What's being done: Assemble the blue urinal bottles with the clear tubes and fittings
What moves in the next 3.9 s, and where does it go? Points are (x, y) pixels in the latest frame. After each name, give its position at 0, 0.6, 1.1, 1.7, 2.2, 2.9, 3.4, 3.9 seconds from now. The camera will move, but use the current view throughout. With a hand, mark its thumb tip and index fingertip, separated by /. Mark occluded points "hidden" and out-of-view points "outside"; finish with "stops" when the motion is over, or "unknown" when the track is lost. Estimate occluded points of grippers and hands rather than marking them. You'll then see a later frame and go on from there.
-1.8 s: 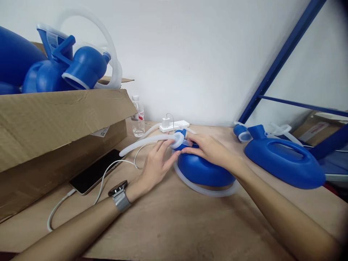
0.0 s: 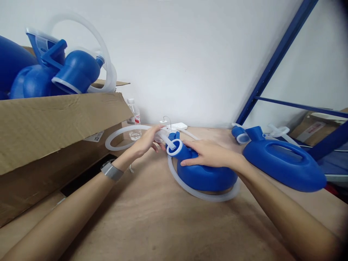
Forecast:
clear tube with cap: (162, 136) (156, 152) (167, 179) stops
white plastic ring: (174, 147) (185, 149) (183, 150) (182, 152) (180, 152) stops
left hand: (163, 125)/(170, 130) (167, 158)/(169, 154) (185, 159)/(198, 144) (186, 164)/(190, 148) (183, 163)/(193, 149) (186, 162)/(193, 149) (185, 166)/(190, 148) (187, 167)/(189, 147)
right hand: (180, 164)/(176, 149) (185, 161)/(178, 144) (184, 157)/(176, 146) (184, 159)/(171, 144) (181, 163)/(176, 152) (186, 152)/(176, 152) (184, 149)/(173, 146) (190, 173)/(187, 158)

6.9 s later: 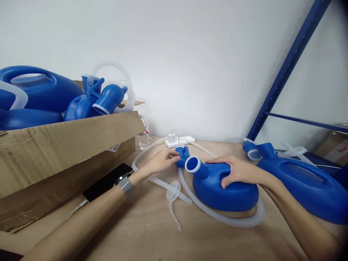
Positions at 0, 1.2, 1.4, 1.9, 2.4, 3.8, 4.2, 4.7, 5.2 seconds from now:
blue urinal bottle: (224, 187) (230, 188) stops
clear tube with cap: (173, 191) (182, 186) (182, 160) (198, 161) (199, 162) (197, 158) stops
left hand: (183, 157)/(184, 156) (181, 200)/(186, 175) (186, 162)/(185, 149) (199, 169)/(211, 154) (202, 171)/(206, 158) (204, 160)/(187, 162) (207, 162)/(189, 163) (209, 163)/(203, 156) (209, 163)/(202, 158)
right hand: (217, 186)/(203, 161) (221, 179)/(216, 162) (221, 179)/(216, 162) (221, 180)/(216, 162) (221, 179)/(216, 162) (218, 177)/(218, 164) (217, 177)/(217, 165) (222, 148)/(209, 164) (210, 162)/(207, 161)

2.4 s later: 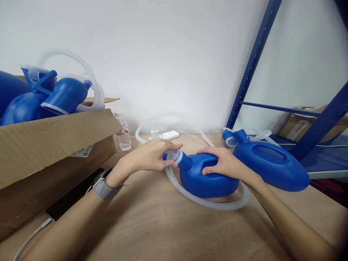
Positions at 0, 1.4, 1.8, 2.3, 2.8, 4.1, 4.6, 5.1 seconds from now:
clear tube with cap: (176, 155) (175, 151) (176, 151) (176, 149) (179, 150) (184, 151) stops
left hand: (179, 164)/(183, 151) (181, 153)/(167, 158) (184, 155)/(169, 158) (184, 155)/(182, 149) (185, 156)/(181, 151) (188, 148)/(183, 152) (188, 148)/(181, 154) (190, 146)/(188, 154)
right hand: (199, 170)/(195, 153) (197, 168)/(197, 155) (196, 167)/(197, 156) (198, 138)/(189, 156) (188, 154)/(188, 153) (188, 157)/(189, 159) (189, 153)/(190, 159) (190, 152)/(191, 158)

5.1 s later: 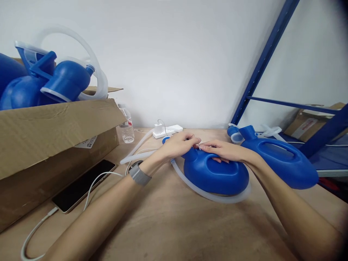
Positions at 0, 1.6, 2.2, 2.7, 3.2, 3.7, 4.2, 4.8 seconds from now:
blue urinal bottle: (216, 173) hidden (215, 175) (215, 175) (216, 175) (216, 173) (215, 182) (214, 181)
clear tube with cap: (190, 144) (181, 145) (176, 141) (180, 140) (184, 134) (181, 130) (199, 143) (181, 144)
white plastic ring: hidden (182, 150) (182, 150) (182, 150) (182, 150) (182, 150) (179, 153) (176, 156)
left hand: (199, 140)/(196, 149) (183, 158)/(188, 140) (180, 152)/(189, 136) (184, 145)/(195, 137) (191, 139)/(192, 144) (189, 130)/(195, 131) (206, 138)/(209, 139) (189, 166)/(190, 145)

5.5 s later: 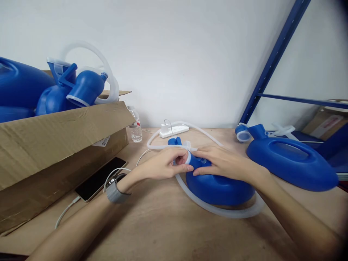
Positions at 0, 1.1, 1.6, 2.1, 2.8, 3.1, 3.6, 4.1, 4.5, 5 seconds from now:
blue urinal bottle: (219, 185) (234, 164) stops
clear tube with cap: (188, 146) (188, 146) (188, 146) (188, 146) (181, 157) (167, 164) (150, 158) stops
blue funnel cup with handle: (175, 144) (175, 147) (166, 152) (171, 169) (176, 191) (181, 167) (181, 172) (185, 158) (174, 163) (170, 167)
white plastic ring: (187, 158) (195, 144) stops
white plastic ring: hidden hidden hidden (157, 155) (160, 189) (167, 158) (163, 163) (159, 170) (155, 175) (155, 175)
left hand: (195, 167)/(180, 166) (176, 168)/(176, 151) (163, 153)/(160, 141) (163, 148)/(166, 150) (145, 140)/(149, 145) (161, 156)/(164, 155) (171, 163)/(157, 168) (167, 168)/(162, 174) (195, 194)/(194, 196) (198, 206)/(195, 194)
right hand: (194, 172)/(191, 161) (180, 174)/(182, 167) (183, 169)/(174, 161) (177, 181)/(185, 149) (184, 203)/(176, 166) (183, 174)/(182, 155) (189, 186)/(180, 159) (190, 162)/(186, 149) (188, 171)/(178, 153) (181, 182)/(177, 153)

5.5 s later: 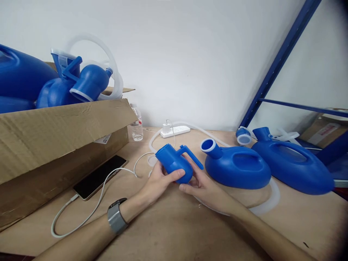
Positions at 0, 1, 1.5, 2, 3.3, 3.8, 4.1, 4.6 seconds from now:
blue urinal bottle: (237, 167) (237, 167) (237, 167) (237, 167) (237, 167) (235, 169) (232, 169) (230, 171)
clear tube with cap: (153, 160) (194, 178) (181, 165) (182, 198) (192, 203) (188, 194) stops
blue funnel cup with handle: (175, 164) (175, 162) (166, 160) (172, 164) (167, 157) (172, 169) (179, 166) (169, 155)
left hand: (183, 168)/(175, 158) (174, 162)/(165, 148) (164, 145)/(160, 154) (166, 155)/(163, 148) (163, 149)/(157, 149) (167, 160)/(165, 157) (175, 158)/(178, 148) (215, 159)/(203, 159)
right hand: (180, 183)/(178, 154) (184, 182)/(181, 187) (179, 176)/(179, 171) (185, 182)/(187, 189) (186, 186)/(193, 184) (210, 151)/(207, 137) (201, 153)/(205, 140) (202, 159)/(202, 148)

